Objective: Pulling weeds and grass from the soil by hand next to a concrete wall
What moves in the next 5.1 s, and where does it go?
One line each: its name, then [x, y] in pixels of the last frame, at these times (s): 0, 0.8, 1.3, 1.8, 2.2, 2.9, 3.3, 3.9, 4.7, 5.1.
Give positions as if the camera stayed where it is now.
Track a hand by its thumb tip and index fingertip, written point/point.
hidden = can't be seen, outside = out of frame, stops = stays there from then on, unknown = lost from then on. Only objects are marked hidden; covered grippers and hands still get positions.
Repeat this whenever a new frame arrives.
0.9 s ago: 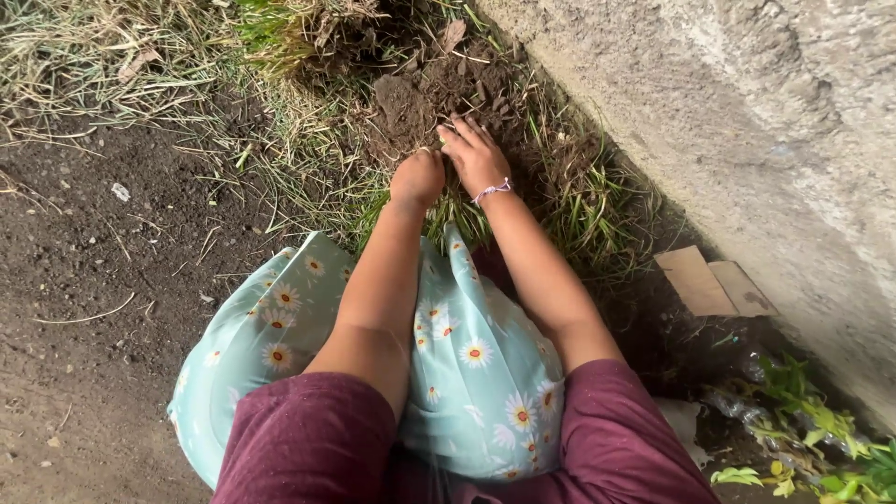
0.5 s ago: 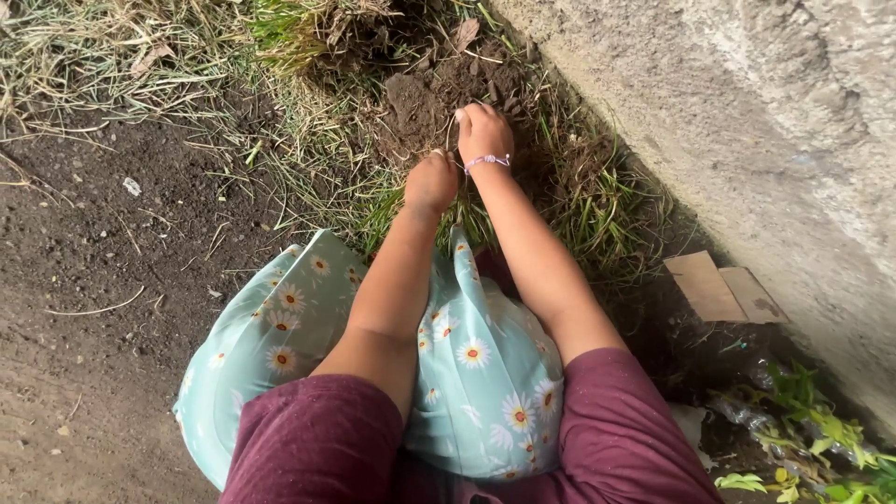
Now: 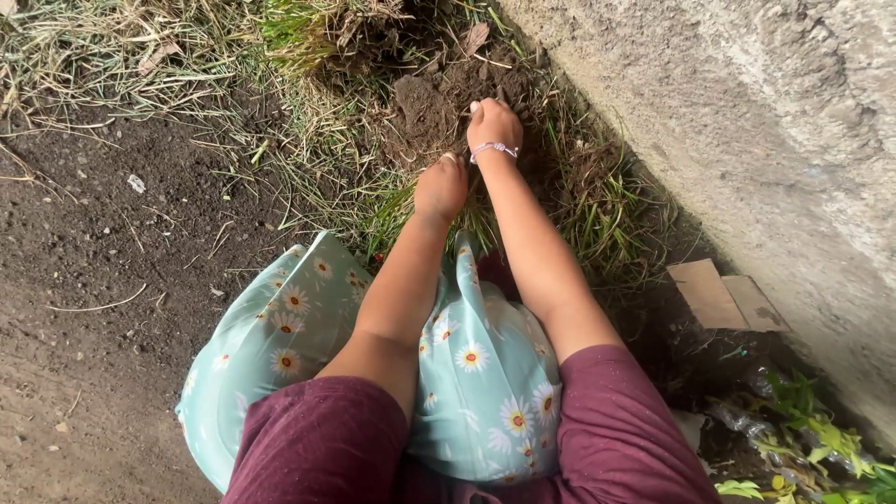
long dry grass stalk with root: hidden hidden hidden [445, 145] [443, 149] [439, 154] [440, 153] [440, 156] [436, 169] [449, 169]
small green weed sprig: hidden [471, 155] [486, 119] [470, 109] stops
left hand: [467, 162]/[455, 175] [462, 175]/[445, 173] [450, 156]/[447, 157] [459, 164]/[451, 170] [463, 159]/[453, 173] [466, 163]/[457, 178] [466, 163]/[457, 179] [462, 165]/[454, 181] [432, 179]/[428, 186] [434, 173]/[428, 176]
right hand: [476, 107]/[478, 115] [455, 169]/[459, 132] [448, 172]/[472, 122] [456, 154]/[468, 104] [453, 155]/[471, 108] [450, 156]/[468, 104] [451, 157]/[467, 103] [453, 162]/[465, 104] [455, 177]/[473, 121] [450, 185]/[456, 163]

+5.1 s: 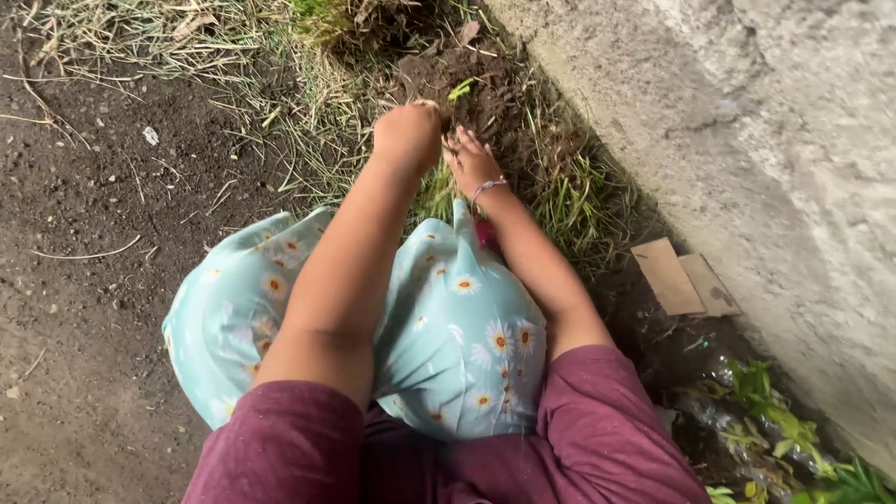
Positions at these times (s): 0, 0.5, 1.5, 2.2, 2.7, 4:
long dry grass stalk with root: [441, 129] [462, 125] [560, 92] [574, 108] [540, 138] [546, 169]
left hand: [428, 130]/[422, 136] [462, 110]/[455, 128] [499, 143]/[499, 135] [511, 130]/[502, 129] [518, 154]/[521, 139] [432, 134]/[439, 97]
right hand: [440, 154]/[446, 140] [477, 166]/[464, 160] [564, 142]/[543, 153] [563, 172]/[564, 173] [557, 171]/[550, 146] [604, 218]/[609, 199]

